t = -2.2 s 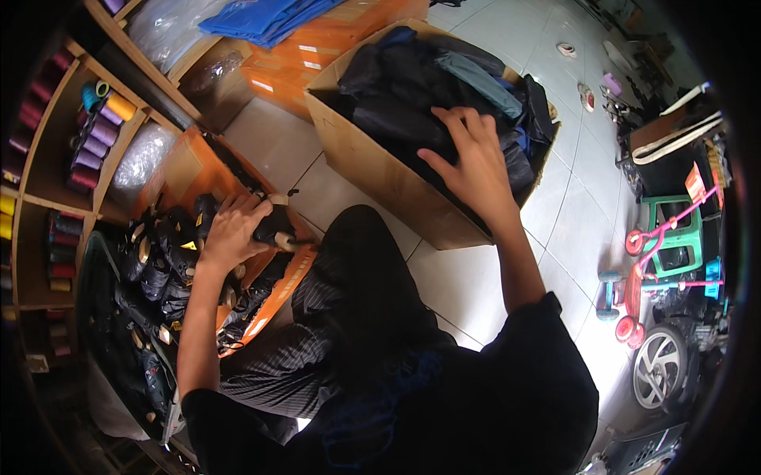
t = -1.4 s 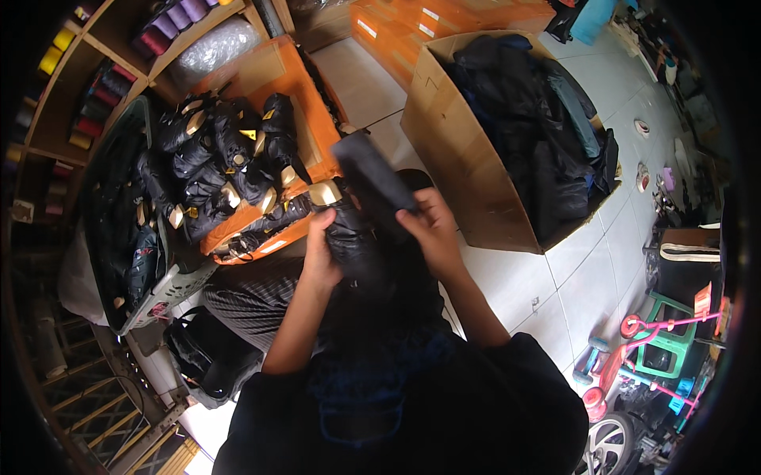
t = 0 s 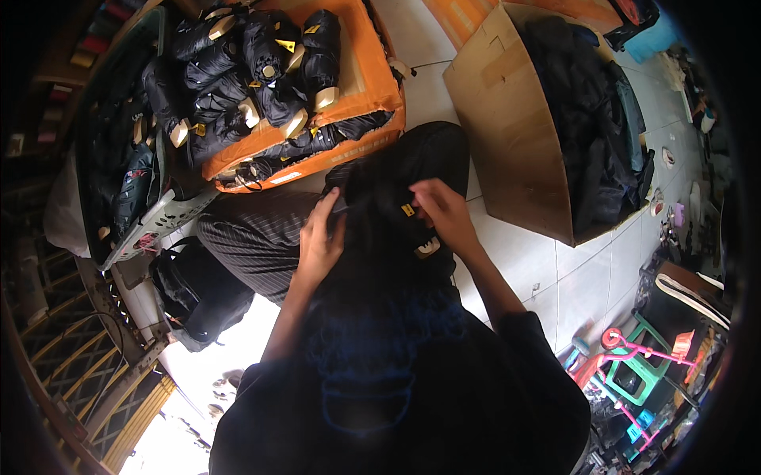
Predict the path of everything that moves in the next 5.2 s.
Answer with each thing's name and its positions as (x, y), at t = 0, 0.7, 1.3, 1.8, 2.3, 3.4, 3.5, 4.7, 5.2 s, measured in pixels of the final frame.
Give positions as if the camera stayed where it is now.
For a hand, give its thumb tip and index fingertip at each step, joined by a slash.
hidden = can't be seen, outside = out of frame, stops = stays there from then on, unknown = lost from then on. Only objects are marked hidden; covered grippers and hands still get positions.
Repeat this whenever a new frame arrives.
folded black umbrella with gold handle: (390, 218) (389, 246) (389, 246) (389, 246) (389, 246) (389, 246) (389, 246) (437, 247) (430, 238)
black fabric umbrella sleeve: (369, 190) (353, 199) (355, 210) (349, 198) (348, 196) (342, 155) (344, 153) (374, 126) (381, 112)
left hand: (340, 218)/(334, 188) (341, 220)/(337, 210) (320, 197)/(320, 191) (314, 175)/(319, 173) (330, 163)/(325, 173) (348, 172)/(310, 146) (358, 186)/(317, 151) (388, 172)/(388, 165) (385, 165)/(384, 159)
right hand: (417, 198)/(413, 192) (373, 216)/(362, 186) (396, 212)/(378, 201) (404, 206)/(382, 188) (356, 161)/(357, 158) (365, 166)/(365, 168) (367, 163)/(366, 165) (450, 211)/(411, 234) (413, 216)/(408, 176)

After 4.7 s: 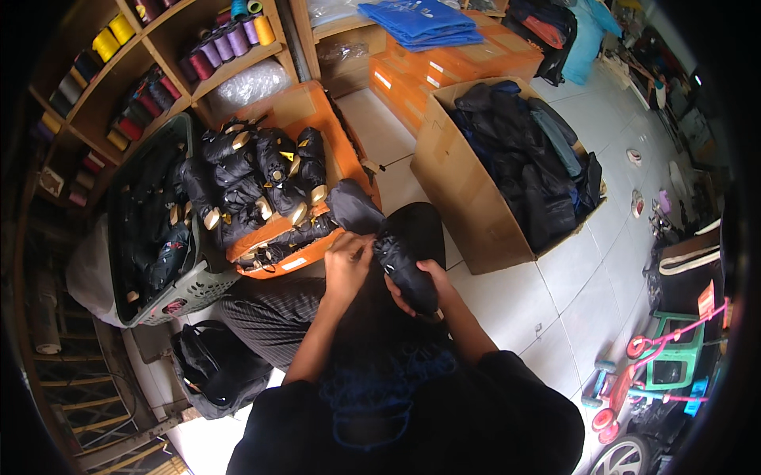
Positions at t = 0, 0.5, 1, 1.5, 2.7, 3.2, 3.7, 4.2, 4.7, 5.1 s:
folded black umbrella with gold handle: (405, 273) (402, 274) (403, 269) (404, 257) (372, 249) (369, 248) (372, 264) (375, 309) (377, 315) (373, 317)
black fabric umbrella sleeve: (356, 209) (358, 197) (354, 187) (357, 181) (312, 209) (315, 218) (323, 214) (347, 246) (352, 253) (347, 260)
left hand: (371, 241)/(370, 237) (367, 235)/(365, 231) (373, 233)/(369, 232) (372, 236)/(370, 234) (332, 244)/(356, 224) (339, 241)/(351, 229) (353, 256)/(355, 238) (354, 287)/(367, 275) (366, 295)/(373, 290) (354, 297)/(364, 300)
right hand: (422, 261)/(397, 286) (394, 270)/(388, 245) (390, 259)/(390, 224) (387, 263)/(396, 215) (363, 277)/(385, 225) (369, 275)/(374, 227) (367, 279)/(374, 241) (378, 295)/(383, 283) (377, 290)/(378, 283) (373, 311)/(378, 299)

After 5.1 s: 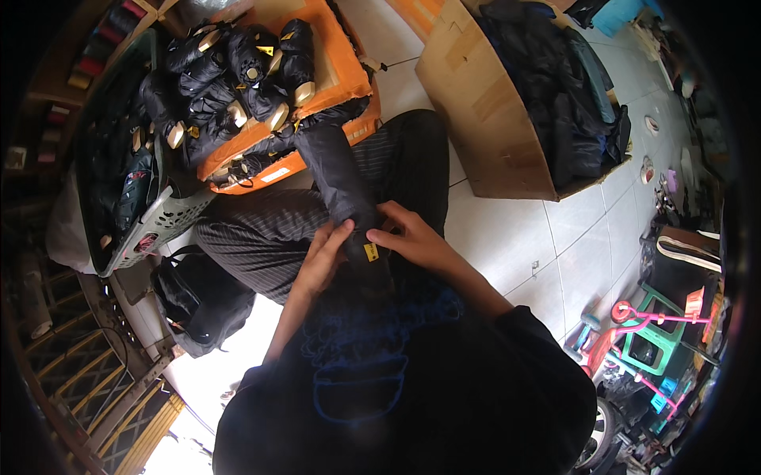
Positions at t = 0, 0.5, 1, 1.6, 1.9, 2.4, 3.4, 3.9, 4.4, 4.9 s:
folded black umbrella with gold handle: (366, 247) (368, 247) (370, 247) (369, 246) (360, 251) (363, 243) (340, 217) (330, 208) (328, 170) (382, 154)
black fabric umbrella sleeve: (335, 172) (340, 171) (343, 174) (347, 178) (326, 183) (335, 181) (307, 165) (302, 170) (307, 142) (378, 133)
left hand: (343, 217)/(354, 218) (348, 232)/(344, 212) (353, 232)/(353, 226) (352, 244)/(348, 235) (345, 223)/(348, 209) (358, 211)/(361, 199) (319, 187)/(345, 167) (302, 188)/(336, 164) (340, 163)/(349, 151) (387, 173)/(388, 142)
right hand: (365, 235)/(371, 218) (368, 234)/(370, 214) (368, 235)/(376, 216) (366, 229)/(385, 226) (361, 245)/(375, 236) (364, 229)/(363, 220) (351, 217)/(345, 213) (344, 224)/(341, 216) (351, 212)/(346, 190) (393, 169)/(385, 146)

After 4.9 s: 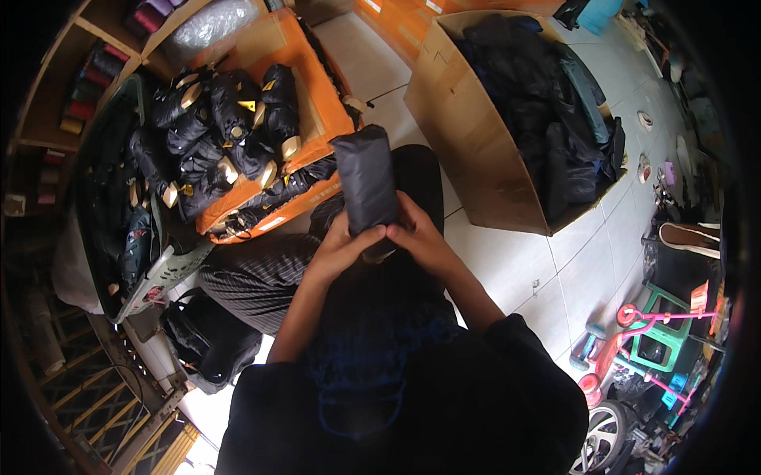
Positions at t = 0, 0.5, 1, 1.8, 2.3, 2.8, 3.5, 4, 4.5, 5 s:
folded black umbrella with gold handle: (372, 208) (392, 124) (373, 127) stops
black fabric umbrella sleeve: (367, 184) (391, 114) (370, 121) stops
folded black umbrella with gold handle: (232, 104) (232, 104) (232, 104) (230, 123) (340, 132) (367, 159) (362, 185) (357, 198) (353, 215) (345, 225)
black fabric umbrella sleeve: hidden hidden hidden hidden hidden hidden (540, 75) (430, 134) (360, 131) (367, 135)
left hand: (379, 226)/(379, 191) (355, 202)/(353, 180) (310, 193)/(309, 183) (224, 145)/(209, 132) (331, 148)/(313, 113) (374, 154)/(375, 128) (364, 178)/(386, 144) (361, 200)/(376, 173) (357, 212)/(363, 190) (353, 230)/(361, 203)
right hand: (384, 223)/(377, 196) (391, 125)/(403, 120) (380, 132)/(387, 123) (373, 142)/(371, 126) (354, 165)/(371, 106) (530, 119)/(537, 104) (574, 88)/(575, 86) (471, 93)/(459, 95) (363, 166)/(368, 132) (376, 162)/(384, 144)

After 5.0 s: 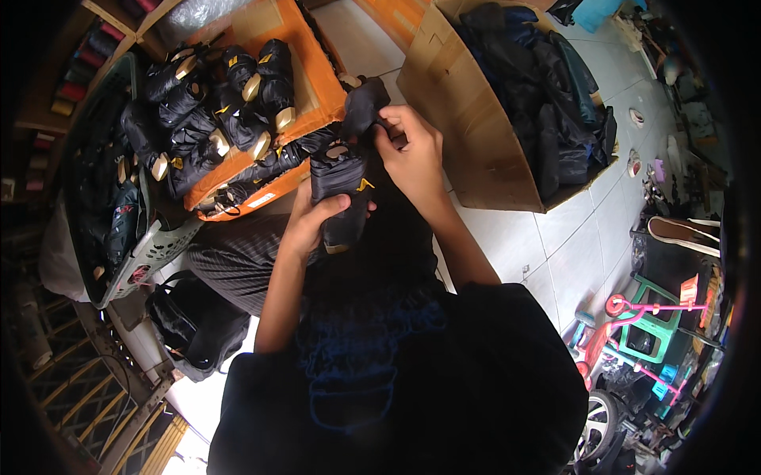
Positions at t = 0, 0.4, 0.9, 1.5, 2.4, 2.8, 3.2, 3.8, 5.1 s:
folded black umbrella with gold handle: (340, 196) (359, 240) (347, 227) (359, 227) (355, 225) (357, 218) (359, 219) (360, 226) (343, 274)
black fabric umbrella sleeve: (364, 107) (364, 165) (333, 166) (354, 168) (342, 153) (344, 155) (340, 173) (313, 172) (321, 194)
left hand: (349, 199)/(356, 174) (367, 259)/(363, 201) (350, 235)/(336, 198) (325, 202)/(327, 186) (325, 207)/(337, 175) (317, 223)/(339, 182) (327, 202)/(330, 189) (329, 220)/(337, 212) (304, 246)/(321, 244)
right hand: (373, 133)/(381, 115) (369, 187)/(367, 174) (353, 235)/(355, 194) (359, 231)/(340, 194) (359, 228)/(351, 186) (358, 215)/(361, 183) (364, 215)/(374, 186) (366, 215)/(369, 184) (350, 255)/(350, 228)

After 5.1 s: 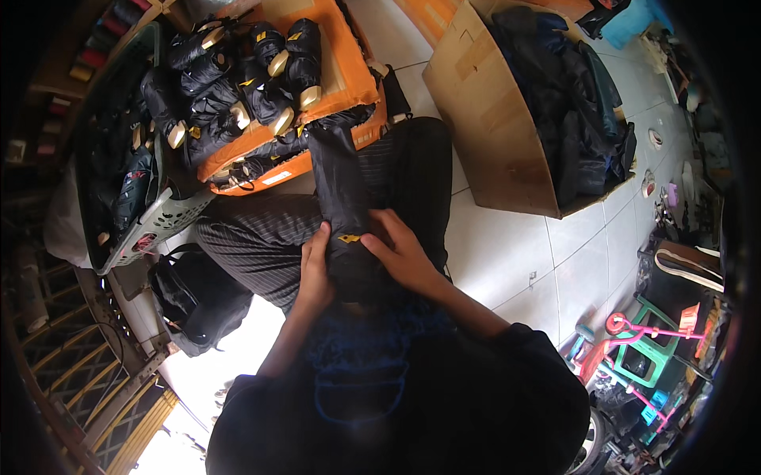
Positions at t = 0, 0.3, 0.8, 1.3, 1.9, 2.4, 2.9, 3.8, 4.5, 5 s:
folded black umbrella with gold handle: (353, 259) (351, 258) (352, 261) (353, 263) (347, 266) (347, 264) (339, 264) (345, 258) (349, 199) (377, 165)
black fabric umbrella sleeve: (339, 176) (334, 178) (336, 177) (341, 187) (324, 199) (326, 194) (301, 188) (320, 185) (322, 118) (370, 81)
left hand: (316, 227)/(333, 227) (326, 227)/(343, 231) (338, 243)/(320, 226) (326, 247)/(322, 243) (334, 249)/(323, 242) (333, 253)/(333, 247) (327, 261)/(326, 246) (325, 261)/(320, 242) (323, 195)/(316, 179) (340, 184)/(333, 176)
right hand: (363, 240)/(365, 213) (356, 241)/(362, 205) (365, 235)/(363, 226) (358, 249)/(355, 215) (349, 256)/(348, 230) (346, 251)/(345, 233) (331, 263)/(339, 230) (347, 250)/(349, 230) (346, 188)/(341, 163) (374, 143)/(373, 125)

